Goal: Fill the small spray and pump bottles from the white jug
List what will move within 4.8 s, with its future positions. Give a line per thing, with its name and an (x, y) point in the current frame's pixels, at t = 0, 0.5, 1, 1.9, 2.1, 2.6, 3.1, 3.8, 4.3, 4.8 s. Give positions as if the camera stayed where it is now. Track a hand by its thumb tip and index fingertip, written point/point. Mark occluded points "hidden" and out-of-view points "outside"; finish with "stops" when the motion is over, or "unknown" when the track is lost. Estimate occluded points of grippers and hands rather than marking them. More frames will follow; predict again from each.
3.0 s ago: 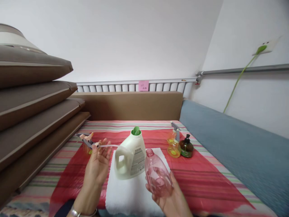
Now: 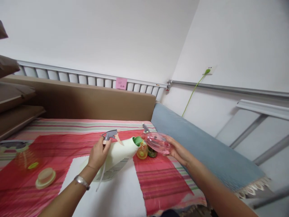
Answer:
white detergent jug: (116, 158) (117, 158) (117, 158) (117, 158) (117, 158) (117, 159) (117, 158) (115, 160) (110, 160) (98, 164)
clear pink bottle: (158, 143) (158, 142) (158, 141) (159, 139) (159, 140) (159, 139) (158, 137) (155, 134) (144, 129) (119, 121)
grey and pink spray head: (110, 135) (111, 135) (112, 135) (112, 135) (112, 135) (111, 136) (112, 136) (110, 136) (102, 138) (82, 144)
left hand: (111, 139)/(106, 145) (111, 140)/(106, 145) (111, 140)/(106, 145) (111, 140)/(107, 145) (111, 140)/(107, 145) (111, 140)/(107, 144) (111, 140)/(107, 144) (109, 141)/(106, 146) (102, 144)/(98, 150) (82, 150)/(83, 155)
right hand: (165, 137)/(159, 135) (165, 137)/(161, 135) (164, 135)/(162, 133) (163, 133)/(162, 130) (162, 133)/(162, 130) (161, 132)/(161, 128) (161, 131)/(161, 127) (156, 130)/(157, 122) (143, 129)/(145, 114) (115, 127)/(118, 107)

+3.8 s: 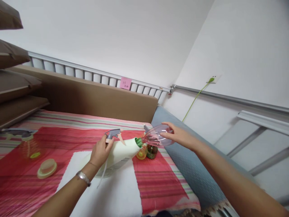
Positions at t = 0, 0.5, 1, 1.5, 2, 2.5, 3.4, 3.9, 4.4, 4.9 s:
white detergent jug: (118, 157) (113, 156) (102, 159) (96, 162) (95, 162) (96, 162) (96, 163) (96, 162) (98, 159) (98, 159)
clear pink bottle: (158, 136) (149, 130) (127, 120) (115, 121) (113, 119) (118, 120) (121, 119) (123, 122) (113, 165) (100, 215)
grey and pink spray head: (114, 134) (106, 135) (87, 138) (80, 141) (78, 141) (78, 141) (78, 142) (78, 141) (57, 132) outside
left hand: (113, 138)/(109, 143) (106, 140)/(102, 145) (86, 145)/(86, 149) (80, 148)/(80, 152) (80, 147)/(80, 152) (80, 147)/(79, 153) (79, 147)/(80, 152) (79, 146)/(79, 151) (53, 141)/(61, 145) outside/(19, 134)
right hand: (160, 132)/(161, 124) (148, 129)/(150, 115) (123, 125)/(126, 106) (111, 130)/(112, 106) (110, 128)/(112, 104) (113, 126)/(115, 103) (116, 125)/(121, 103) (121, 125)/(125, 104) unknown

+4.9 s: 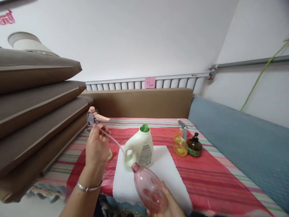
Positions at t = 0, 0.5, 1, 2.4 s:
clear pink bottle: (150, 189) (139, 175) (137, 169) (128, 181)
grey and pink spray head: (93, 118) (114, 133) (113, 141) (109, 144)
left hand: (95, 123)/(101, 126) (114, 138)/(118, 135) (116, 145)/(119, 139) (115, 152)/(118, 144)
right hand: (159, 181)/(150, 180) (150, 167)/(140, 166) (150, 161)/(141, 157) (147, 167)/(124, 177)

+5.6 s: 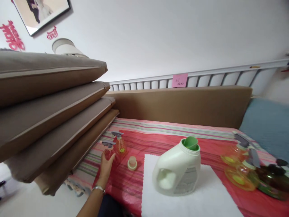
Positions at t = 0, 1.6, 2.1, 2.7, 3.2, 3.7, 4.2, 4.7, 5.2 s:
clear yellow bottle: (242, 177) (242, 177) (248, 182) outside outside outside outside outside outside
grey and pale green spray head: (253, 158) (253, 158) (274, 170) outside (177, 205) outside outside (201, 203) outside
left hand: (113, 153)/(107, 149) (108, 201)/(108, 196) (108, 203)/(106, 196) outside outside/(194, 214) outside outside outside/(205, 202) outside/(208, 214)

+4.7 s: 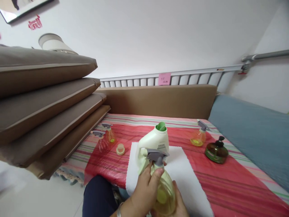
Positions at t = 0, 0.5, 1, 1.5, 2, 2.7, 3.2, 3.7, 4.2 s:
clear yellow bottle: (163, 195) (159, 193) (163, 193) (168, 192) (161, 189) (164, 190) (172, 193) (188, 185) (206, 178)
grey and pale green spray head: (154, 156) (152, 164) (158, 154) (162, 153) (138, 135) (143, 143) (103, 136) (131, 141) (136, 140)
left hand: (160, 166)/(162, 160) (157, 171)/(160, 164) (162, 166)/(159, 152) (171, 170)/(166, 154) (147, 149)/(149, 144) (152, 159)/(155, 152) (109, 138)/(111, 137) (135, 144)/(133, 144) (135, 142)/(135, 140)
right hand: (165, 181)/(155, 181) (165, 175)/(151, 182) unknown

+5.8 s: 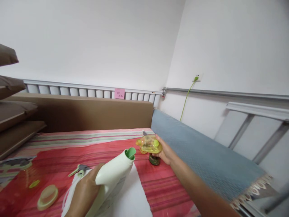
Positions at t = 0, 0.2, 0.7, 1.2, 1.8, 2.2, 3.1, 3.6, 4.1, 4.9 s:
white detergent jug: (111, 180) (111, 179) (110, 180) (110, 180) (110, 179) (109, 180) (109, 180) (108, 181) (107, 182) (102, 184)
clear yellow bottle: (149, 145) (149, 145) (149, 144) (149, 145) (148, 143) (149, 142) (148, 139) (144, 140) (138, 140) (143, 141)
right hand: (154, 135)/(149, 139) (153, 135)/(147, 139) (152, 134)/(147, 137) (151, 134)/(148, 136) (151, 134)/(148, 134) (151, 132)/(149, 132) (149, 131)/(149, 126) (142, 136)/(142, 125) (136, 141)/(135, 125) (140, 141)/(140, 128)

